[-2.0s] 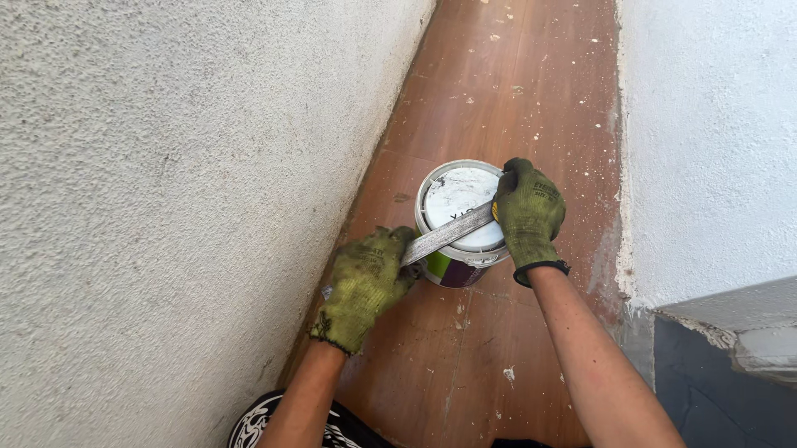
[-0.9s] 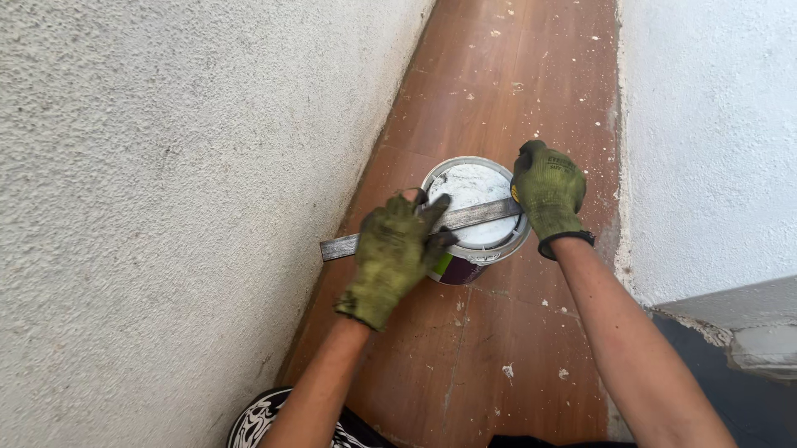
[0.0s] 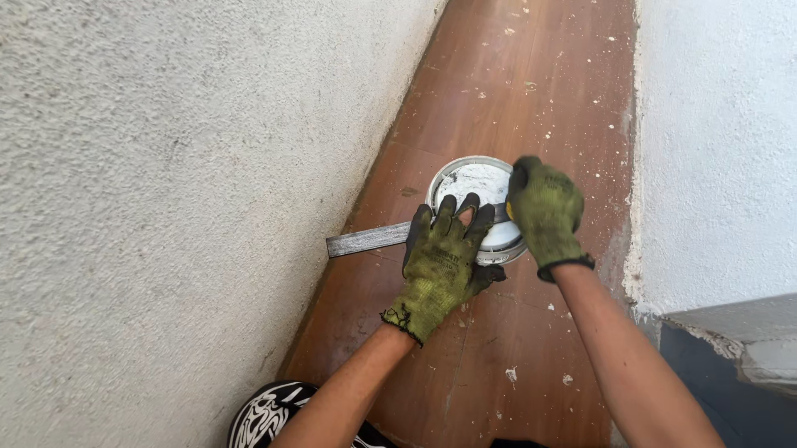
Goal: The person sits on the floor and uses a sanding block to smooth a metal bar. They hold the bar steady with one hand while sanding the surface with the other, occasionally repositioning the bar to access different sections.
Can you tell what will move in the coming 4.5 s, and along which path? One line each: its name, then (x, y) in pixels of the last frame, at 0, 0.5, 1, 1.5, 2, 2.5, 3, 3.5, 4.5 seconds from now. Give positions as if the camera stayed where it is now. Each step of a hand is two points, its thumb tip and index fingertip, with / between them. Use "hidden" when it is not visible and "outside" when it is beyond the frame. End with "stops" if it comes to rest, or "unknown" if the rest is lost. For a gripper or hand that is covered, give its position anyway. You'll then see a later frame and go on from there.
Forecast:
yellow and orange sanding disc: (526, 207) (529, 196) (532, 193) (533, 192) (545, 194) (534, 206) (534, 213) (535, 195) (537, 195)
right hand: (520, 169)/(522, 170) (525, 155)/(524, 157) (530, 157)/(531, 156) (533, 156)/(533, 154) (541, 156)/(544, 156) (532, 168)/(532, 167) (530, 172)/(530, 173) (533, 156)/(537, 161) (532, 158)/(534, 161)

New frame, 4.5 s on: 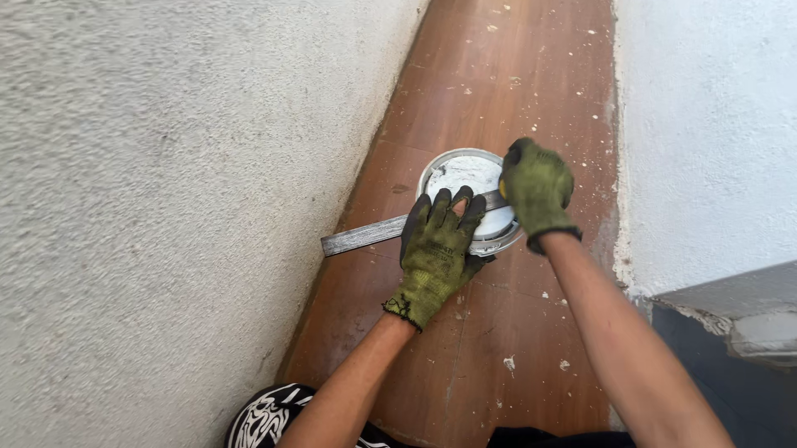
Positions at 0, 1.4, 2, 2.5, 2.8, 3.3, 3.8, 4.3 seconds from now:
yellow and orange sanding disc: (519, 187) (529, 183) (534, 179) (533, 178) (543, 172) (551, 167) (538, 168) (529, 177)
right hand: (513, 150)/(515, 154) (528, 148)/(528, 152) (524, 152)/(524, 152) (525, 149)/(526, 149) (526, 157)/(528, 157) (528, 162)/(529, 161) (527, 147)/(529, 148) (513, 152)/(517, 150)

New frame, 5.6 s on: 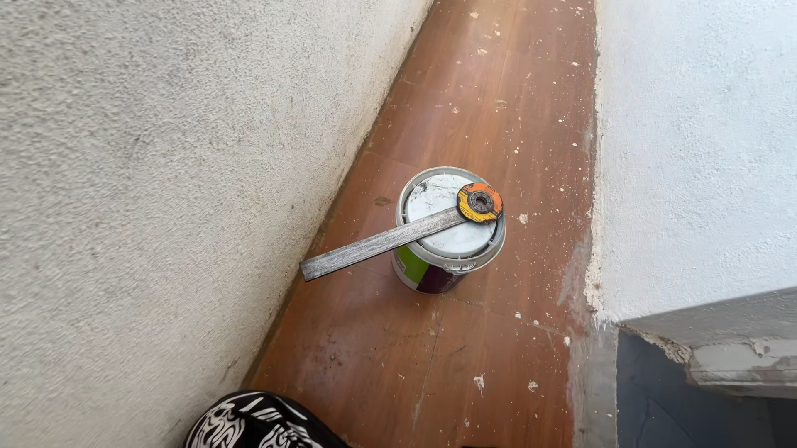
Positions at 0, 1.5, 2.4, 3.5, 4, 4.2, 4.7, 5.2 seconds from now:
flat metal bar: (401, 235) (401, 235) (401, 235) (408, 251) (406, 252) (410, 249) (409, 254) (414, 243)
yellow and orange sanding disc: (479, 202) (479, 202) (479, 202) (476, 226) (466, 239) (457, 241) (470, 245) (465, 249)
left hand: (284, 262)/(279, 240) (321, 221)/(310, 200) (330, 326)/(316, 300) (381, 283)/(377, 247) (383, 282)/(380, 245) stops
right hand: (544, 231)/(561, 210) (581, 238)/(593, 218) (579, 304)/(590, 282) (461, 228)/(468, 214) (439, 255)/(451, 227) (441, 256)/(449, 226) (473, 254)/(451, 235) (468, 261)/(451, 239)

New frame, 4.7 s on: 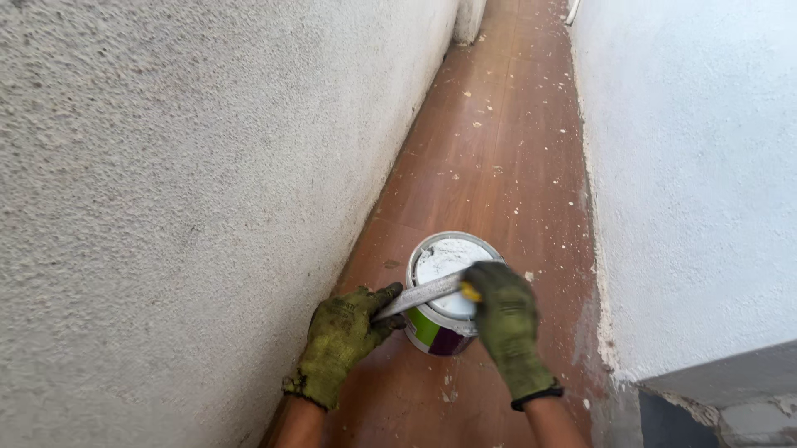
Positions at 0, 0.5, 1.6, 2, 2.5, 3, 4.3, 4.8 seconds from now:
yellow and orange sanding disc: (481, 290) (477, 293) (478, 312) (468, 310) (485, 297) (460, 296) (451, 298) (462, 284)
left hand: (398, 321)/(394, 282) (399, 318)/(395, 282) (402, 324)/(397, 286) (404, 321)/(395, 287) (405, 311)/(373, 284) (409, 311)/(383, 290) (450, 326)/(432, 287) (447, 327)/(430, 289)
right hand: (483, 293)/(461, 275) (479, 300)/(462, 279) (478, 302)/(461, 281) (474, 301)/(458, 284) (485, 287)/(479, 278) (465, 299)/(453, 284) (462, 300)/(448, 288) (473, 269)/(476, 263)

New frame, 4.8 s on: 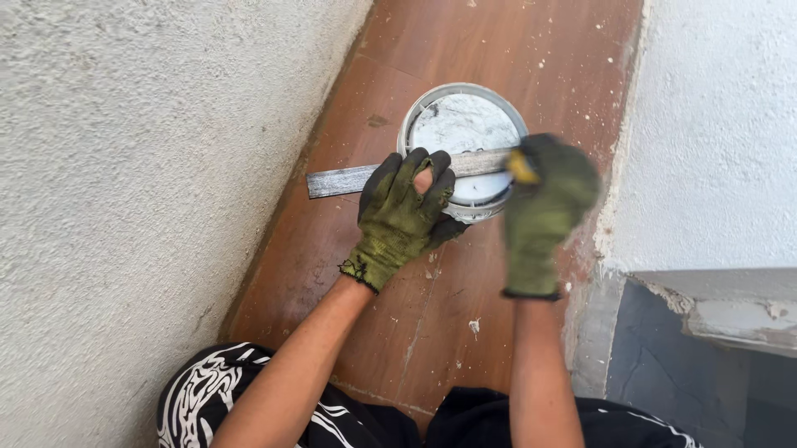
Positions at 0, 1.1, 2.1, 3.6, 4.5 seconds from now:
flat metal bar: (433, 169) (427, 170) (433, 176) (448, 175) (443, 175)
yellow and orange sanding disc: (534, 165) (520, 171) (524, 174) (538, 190) (515, 185)
left hand: (461, 219)/(448, 170) (462, 217)/(446, 170) (460, 221)/(446, 180) (487, 239)/(462, 181) (434, 170)/(392, 143)
right hand: (512, 148)/(520, 140) (506, 158)/(503, 147) (516, 178)/(515, 155) (527, 189)/(531, 165) (500, 167)/(498, 159)

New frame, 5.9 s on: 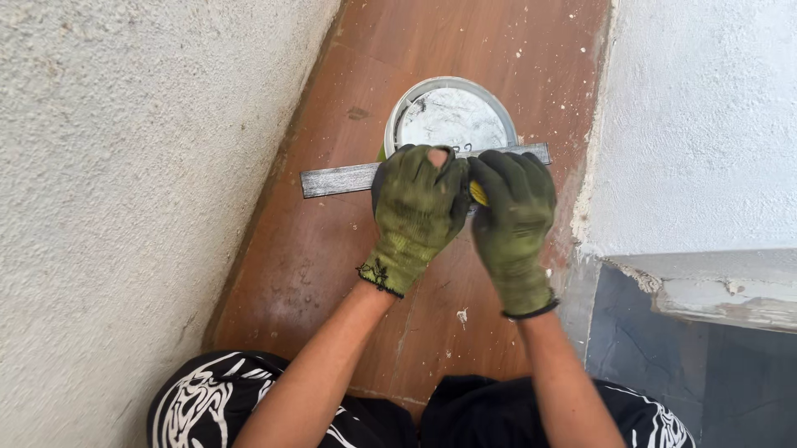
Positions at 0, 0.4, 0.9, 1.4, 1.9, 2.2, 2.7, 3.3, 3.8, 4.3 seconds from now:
flat metal bar: (426, 169) (421, 165) (428, 164) (439, 157) (432, 163) (430, 163) (425, 163) (427, 173) (431, 166) (432, 168)
yellow and orange sanding disc: (494, 188) (532, 167) (512, 175) (497, 179) (499, 176) (487, 184) (476, 192) (522, 183) (504, 186) (489, 186)
left hand: (470, 179)/(458, 165) (459, 193)/(458, 160) (461, 198)/(455, 165) (467, 210)/(458, 155) (477, 214)/(451, 157) (473, 208)/(450, 157) (473, 212)/(449, 156) (473, 212)/(449, 163) (478, 212)/(452, 159) (481, 216)/(453, 162)
right hand: (491, 181)/(476, 168) (527, 164)/(511, 144) (501, 161)/(498, 148) (498, 174)/(477, 157) (499, 170)/(488, 152) (488, 187)/(469, 162) (477, 193)/(463, 173) (511, 156)/(497, 153) (493, 169)/(485, 160) (490, 187)/(479, 173)

